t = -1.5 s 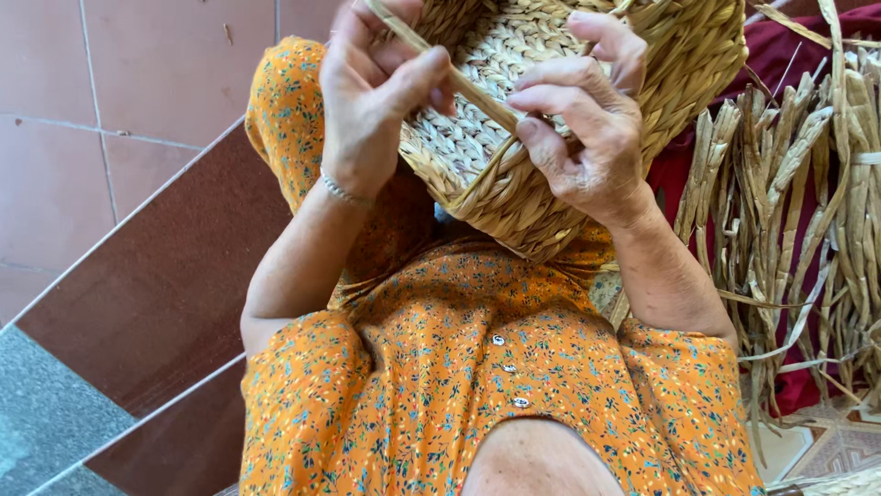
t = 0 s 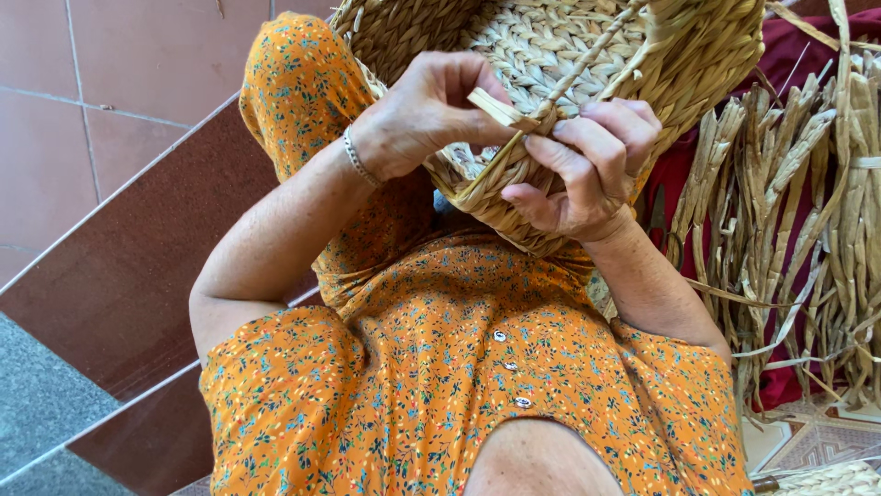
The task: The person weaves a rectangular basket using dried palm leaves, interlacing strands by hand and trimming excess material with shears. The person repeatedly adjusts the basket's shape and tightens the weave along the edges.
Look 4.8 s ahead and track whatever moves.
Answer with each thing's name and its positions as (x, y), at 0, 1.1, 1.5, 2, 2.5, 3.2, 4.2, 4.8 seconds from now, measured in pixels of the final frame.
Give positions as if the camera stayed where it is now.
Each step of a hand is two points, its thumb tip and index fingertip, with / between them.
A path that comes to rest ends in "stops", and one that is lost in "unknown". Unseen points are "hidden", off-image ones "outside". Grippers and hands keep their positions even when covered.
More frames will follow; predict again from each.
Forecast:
short dried leaf strip: (498, 110) (553, 180) (565, 200) (470, 68) (493, 107) (495, 118) (499, 125) (548, 169)
left hand: (507, 126)/(506, 108) (513, 174)/(522, 101) (511, 164)/(525, 123) (492, 91)/(484, 44) (456, 93)/(464, 62) (490, 131)/(500, 110) (489, 140)/(510, 110) (503, 176)/(498, 121)
right hand: (503, 196)/(535, 141) (598, 207)/(602, 211) (618, 262)/(621, 261) (536, 142)/(551, 122) (488, 230)/(523, 150) (484, 224)/(528, 151) (495, 206)/(533, 157) (581, 173)/(593, 179)

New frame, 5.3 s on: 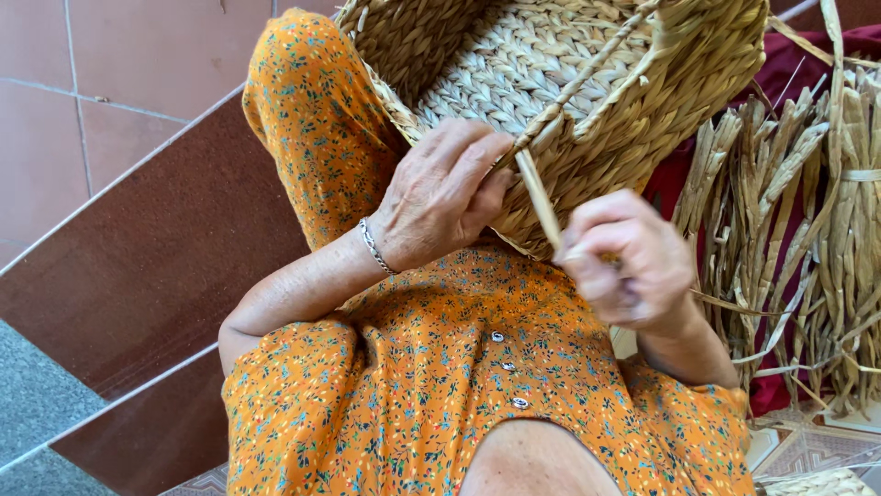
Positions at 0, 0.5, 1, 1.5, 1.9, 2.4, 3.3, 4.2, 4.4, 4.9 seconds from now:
short dried leaf strip: (541, 201) (467, 119) (486, 129) (493, 134) (498, 132) (528, 187) (480, 140) (491, 143) (492, 145) (501, 152)
left hand: (506, 174)/(510, 118) (466, 115)/(463, 78) (461, 117)/(475, 96) (495, 134)/(499, 121) (488, 144)/(505, 103) (498, 179)/(504, 135) (460, 150)/(474, 119) (485, 146)/(492, 124) (484, 143)/(495, 129) (480, 145)/(500, 109)
right hand: (574, 241)/(584, 244) (526, 163)/(533, 142) (482, 221)/(511, 156) (478, 222)/(514, 159) (508, 162)/(530, 159) (549, 217)/(562, 220) (492, 202)/(508, 156) (479, 213)/(513, 157) (479, 213)/(519, 157) (526, 165)/(535, 167)

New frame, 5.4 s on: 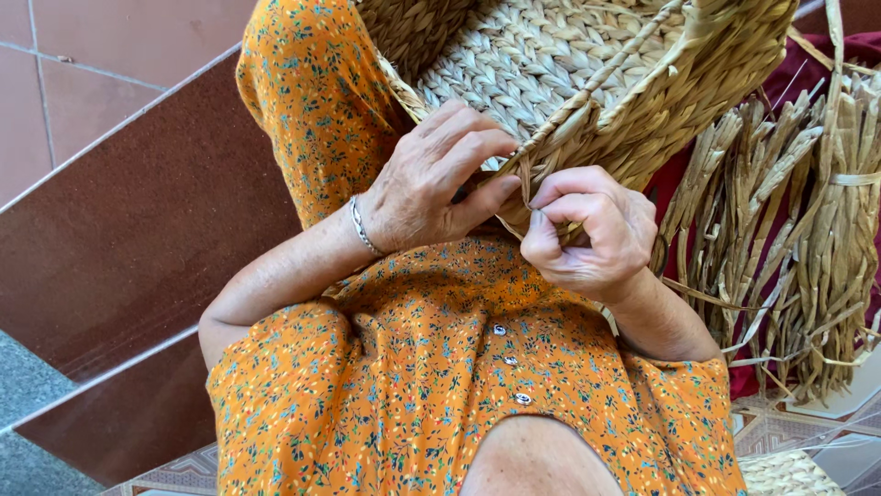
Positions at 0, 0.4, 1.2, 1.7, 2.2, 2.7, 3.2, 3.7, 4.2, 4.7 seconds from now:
rectangular woven basket: (575, 72) (575, 73) (572, 63) (575, 66) (577, 67) (577, 69) (574, 71) (591, 81) (603, 93) (685, 63)
short dried leaf strip: (526, 182) (517, 178) (508, 150) (514, 142) (518, 145) (516, 144) (514, 154) (529, 180) hidden hidden
left hand: (516, 184)/(514, 143) (507, 186)/(525, 117) (485, 153)/(499, 133) (499, 150)/(512, 124) (505, 151)/(507, 148) (500, 150)/(499, 148) (499, 160)/(503, 153) (520, 200)/(512, 161) (489, 163)/(490, 148) (501, 133)/(464, 153)
right hand: (543, 200)/(555, 207) (529, 186)/(542, 188) (487, 218)/(511, 169) (492, 204)/(518, 171) (492, 203)/(520, 169) (487, 206)/(519, 169) (511, 175)/(533, 162) (539, 180)/(555, 179) (577, 192)/(655, 148) (617, 193)/(698, 159)

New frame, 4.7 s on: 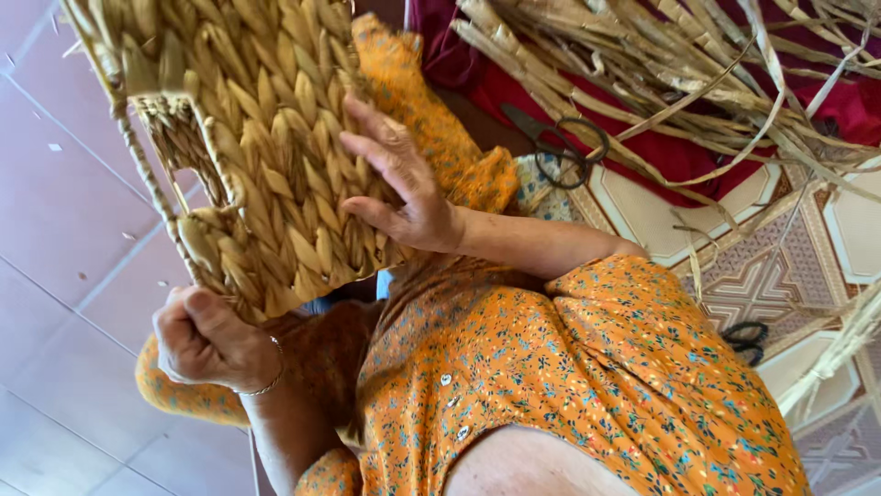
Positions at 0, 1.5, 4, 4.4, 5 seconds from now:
rectangular woven basket: (241, 138) (253, 109) (287, 96) (296, 103) (282, 162)
long dried leaf strip: hidden (424, 49) (587, 15) (504, 58) (291, 169)
left hand: (193, 294)/(219, 308) (235, 249)/(231, 257) (300, 208)/(250, 164) (299, 193)/(236, 151) (96, 245)/(99, 217)
right hand: (344, 206)/(344, 138) (456, 81)/(470, 75) (607, 14)/(599, 18) (520, 40)/(512, 38) (418, 112)/(440, 100)

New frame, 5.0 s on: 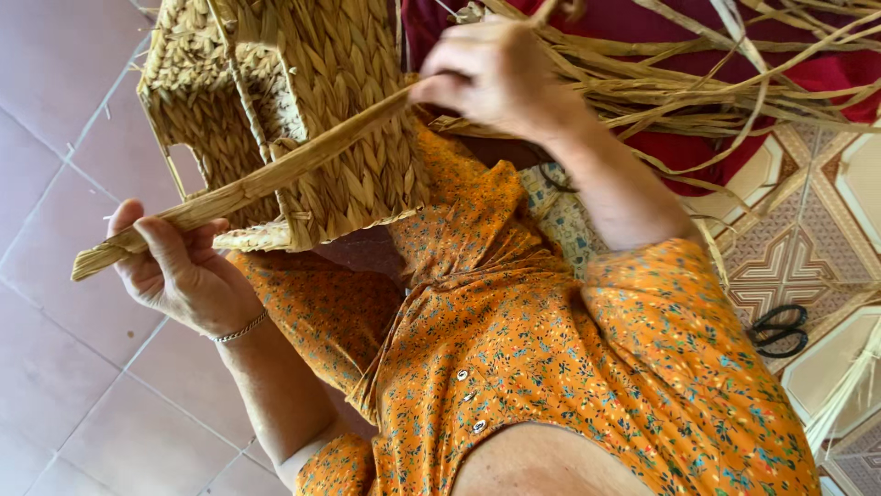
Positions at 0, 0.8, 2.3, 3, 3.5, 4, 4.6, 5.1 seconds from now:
long dried leaf strip: (306, 156) (480, 115) (279, 172) (269, 151) (264, 141) (245, 145) (297, 120) (295, 123)
black metal shears: (556, 174) (556, 174) (556, 174) (556, 174) (556, 174) (543, 158) (361, 177) (447, 121)
left hand: (141, 227)/(144, 204) (299, 172)/(285, 141) (73, 293)/(91, 290) (221, 191)/(163, 177) unknown
right hand: (418, 98)/(439, 87) (773, 51)/(788, 44) (396, 131)/(404, 117) unknown

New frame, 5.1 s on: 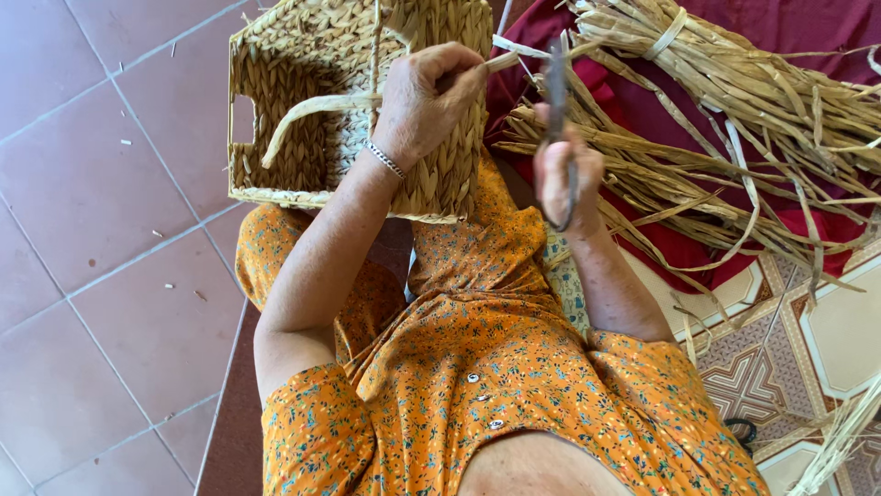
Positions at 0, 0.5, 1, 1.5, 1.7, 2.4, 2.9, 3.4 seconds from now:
long dried leaf strip: (372, 101) (430, 101) (446, 111) (407, 101) (378, 113) (377, 124) (386, 144) (407, 160)
black metal shears: (556, 131) (580, 220) (532, 258) stops
left hand: (481, 69)/(479, 68) (536, 193)/(535, 178) (544, 275)/(544, 269) (356, 149)/(341, 142) (265, 104)/(257, 86) (359, 115)/(337, 93) (380, 136)/(362, 123) (367, 130)/(362, 112)
right hand: (550, 142)/(541, 106) (581, 205)/(597, 172) (462, 134)/(454, 109) (438, 143)/(436, 128) (444, 143)/(441, 130) (378, 95)/(370, 90) (400, 115)/(401, 122) (423, 91)/(411, 100)

